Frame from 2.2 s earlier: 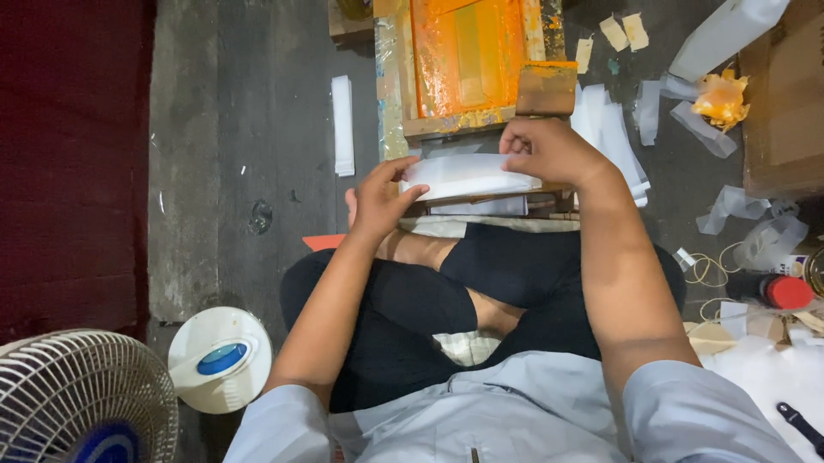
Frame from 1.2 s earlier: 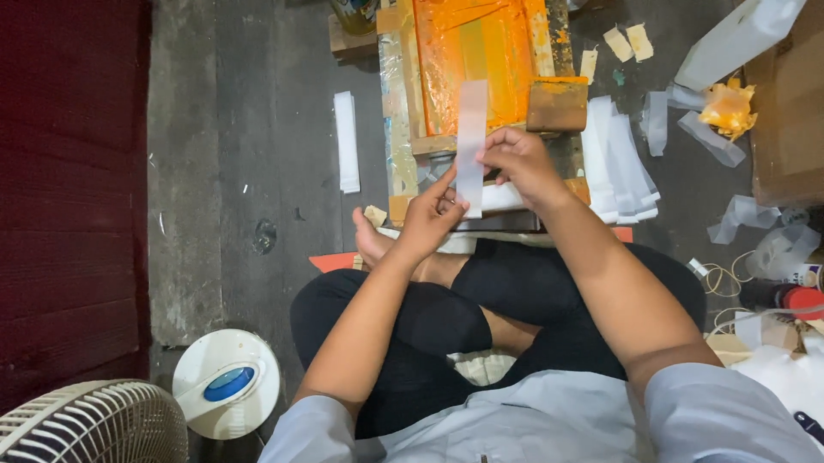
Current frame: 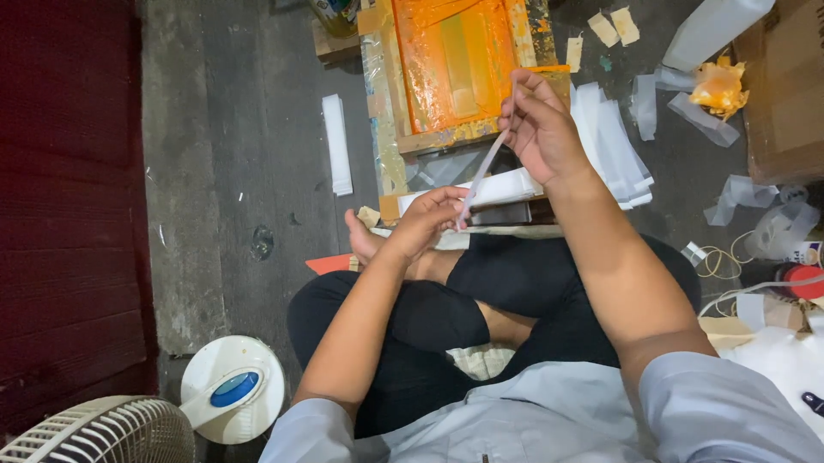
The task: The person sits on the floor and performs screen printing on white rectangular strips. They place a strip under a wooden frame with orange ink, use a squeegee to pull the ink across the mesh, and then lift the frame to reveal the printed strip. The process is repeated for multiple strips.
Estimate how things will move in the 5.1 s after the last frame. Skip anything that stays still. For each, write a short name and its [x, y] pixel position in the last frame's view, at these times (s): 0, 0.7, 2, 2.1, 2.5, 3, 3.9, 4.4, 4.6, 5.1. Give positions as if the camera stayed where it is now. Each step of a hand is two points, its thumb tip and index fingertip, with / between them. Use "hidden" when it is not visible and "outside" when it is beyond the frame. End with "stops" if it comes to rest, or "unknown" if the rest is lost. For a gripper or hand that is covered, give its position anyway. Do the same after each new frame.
translucent white plastic strip: [488, 161] [478, 135] [483, 146] [485, 153] [482, 171] [453, 198] [454, 109] [454, 90] [458, 84] [458, 96]
wooden screen frame with orange ink: [455, 57] [455, 57] [455, 57] [455, 57] [455, 57] [454, 55] outside outside outside [447, 3]
wooden squeegee: [548, 85] [548, 85] [548, 85] [548, 85] [548, 85] [539, 94] outside outside outside [545, 10]
left hand: [462, 207]/[472, 195] [448, 191]/[445, 179] [455, 199]/[454, 186] [461, 205]/[461, 191] [453, 210]/[456, 194] [425, 218]/[430, 203] [445, 147]/[447, 145] [488, 167]/[472, 137] [496, 159]/[476, 126] [443, 187]/[439, 164]
right hand: [517, 92]/[516, 77] [485, 114]/[479, 111] [497, 112]/[501, 99] [510, 103]/[511, 92] [524, 92]/[510, 87] [517, 127]/[509, 96] outside outside outside [510, 70]/[511, 4]

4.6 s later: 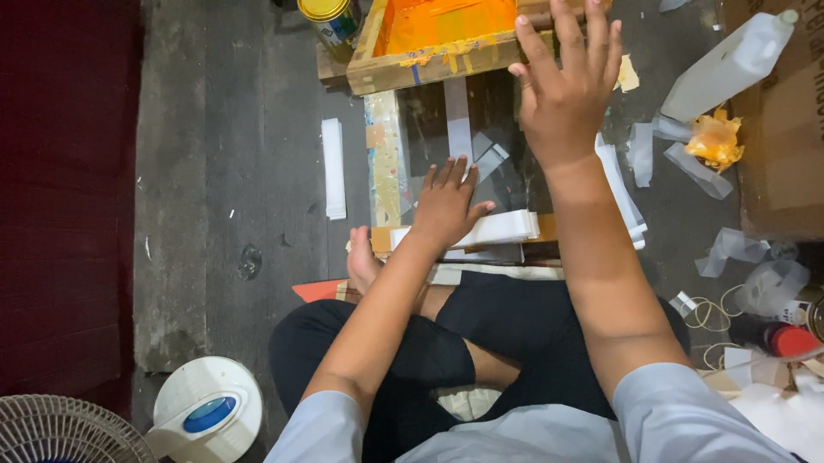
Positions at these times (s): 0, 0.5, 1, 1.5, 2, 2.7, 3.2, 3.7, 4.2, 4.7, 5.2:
wooden screen frame with orange ink: [448, 15] [452, 51] [457, 90] stops
wooden squeegee: [555, 9] [549, 72] [527, 140] [502, 68] [459, 85] [462, 49] [461, 110] [455, 72] [461, 157] [459, 71] [465, 143]
left hand: [493, 203]/[475, 167] [437, 231]/[435, 206] [386, 196]/[388, 199] [388, 185]/[386, 177] [411, 200]/[396, 166] [413, 201]/[398, 162] [414, 200]/[398, 162] [415, 198]/[401, 163] stops
right hand: [518, 51]/[520, 23] [511, 124]/[516, 63] [508, 186]/[507, 128] [512, 71]/[502, 73] [446, 84]/[437, 81] [460, 53]/[453, 49] [454, 129]/[451, 113] [441, 80]/[440, 72] [449, 174]/[452, 162] [451, 97]/[440, 70] [455, 159]/[457, 159]

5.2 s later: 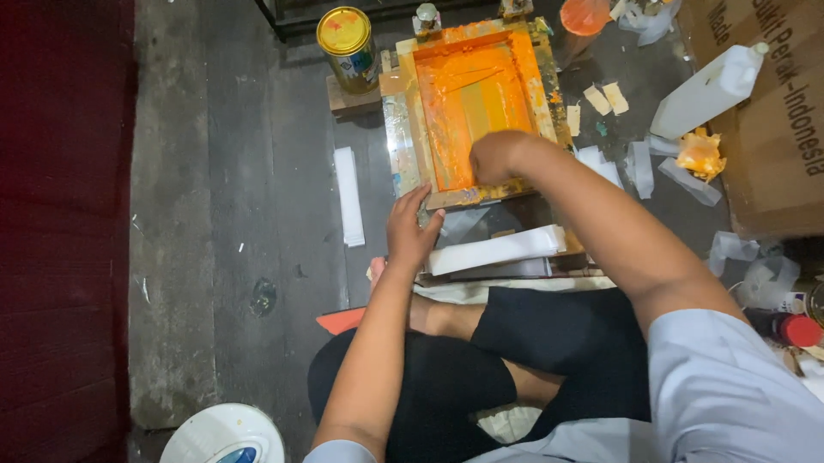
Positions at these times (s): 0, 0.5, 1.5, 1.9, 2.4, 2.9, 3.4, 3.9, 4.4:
wooden squeegee: [493, 161] [481, 100] [482, 142] [476, 116] [480, 149] [471, 101] [497, 180] [571, 150] [561, 157]
right hand: [485, 176]/[483, 176] [468, 123]/[462, 96] [476, 154]/[473, 144] [462, 127]/[462, 115] [475, 168]/[465, 146] [467, 117]/[457, 93] [489, 191]/[472, 174] [557, 172]/[545, 134] [545, 194]/[535, 146]

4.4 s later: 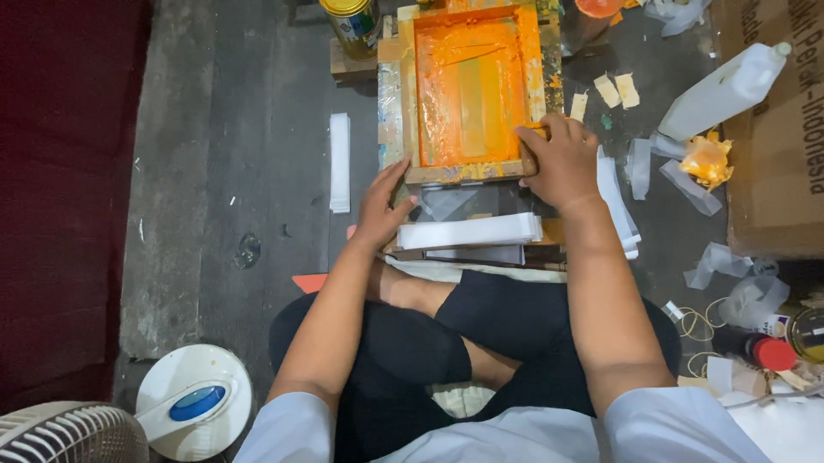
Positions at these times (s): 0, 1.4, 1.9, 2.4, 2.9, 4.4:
translucent white plastic strip: hidden [470, 134] [464, 139] [465, 179] [451, 222] [450, 150]
wooden screen frame with orange ink: [471, 90] [471, 35] [476, 40] [478, 45] [474, 74] [471, 98]
wooden squeegee: [546, 147] [580, 48] [585, 50] [582, 59] [560, 116] [546, 146]
left hand: [415, 198]/[408, 158] [472, 190]/[482, 167] [457, 194]/[469, 177] [427, 209]/[433, 196] [413, 211]/[414, 209] [433, 206]/[432, 202]
right hand: [525, 183]/[520, 133] [547, 84]/[568, 42] [550, 89]/[569, 49] [552, 99]/[566, 62] [536, 154]/[547, 115] [445, 167]/[444, 174]

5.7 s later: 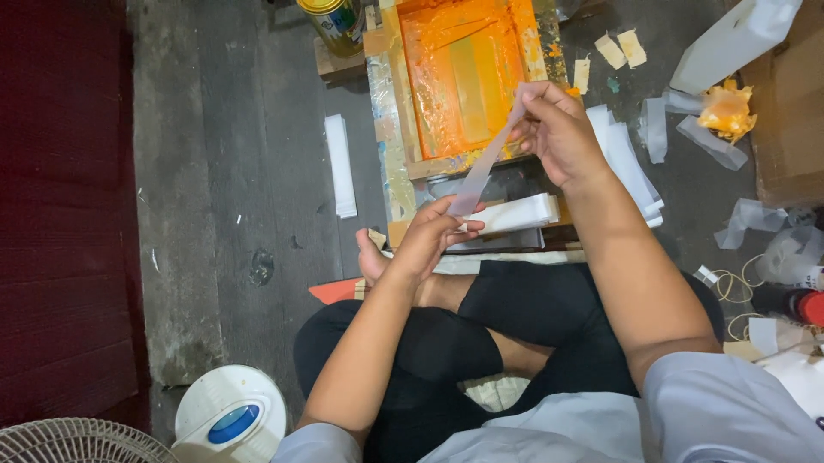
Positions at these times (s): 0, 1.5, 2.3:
translucent white plastic strip: [491, 152] [455, 130] [485, 163]
left hand: [461, 219]/[473, 193] [435, 195]/[430, 190] [454, 212]/[450, 211]
right hand: [524, 97]/[520, 98] [447, 192]/[438, 166] [518, 118]/[516, 103]

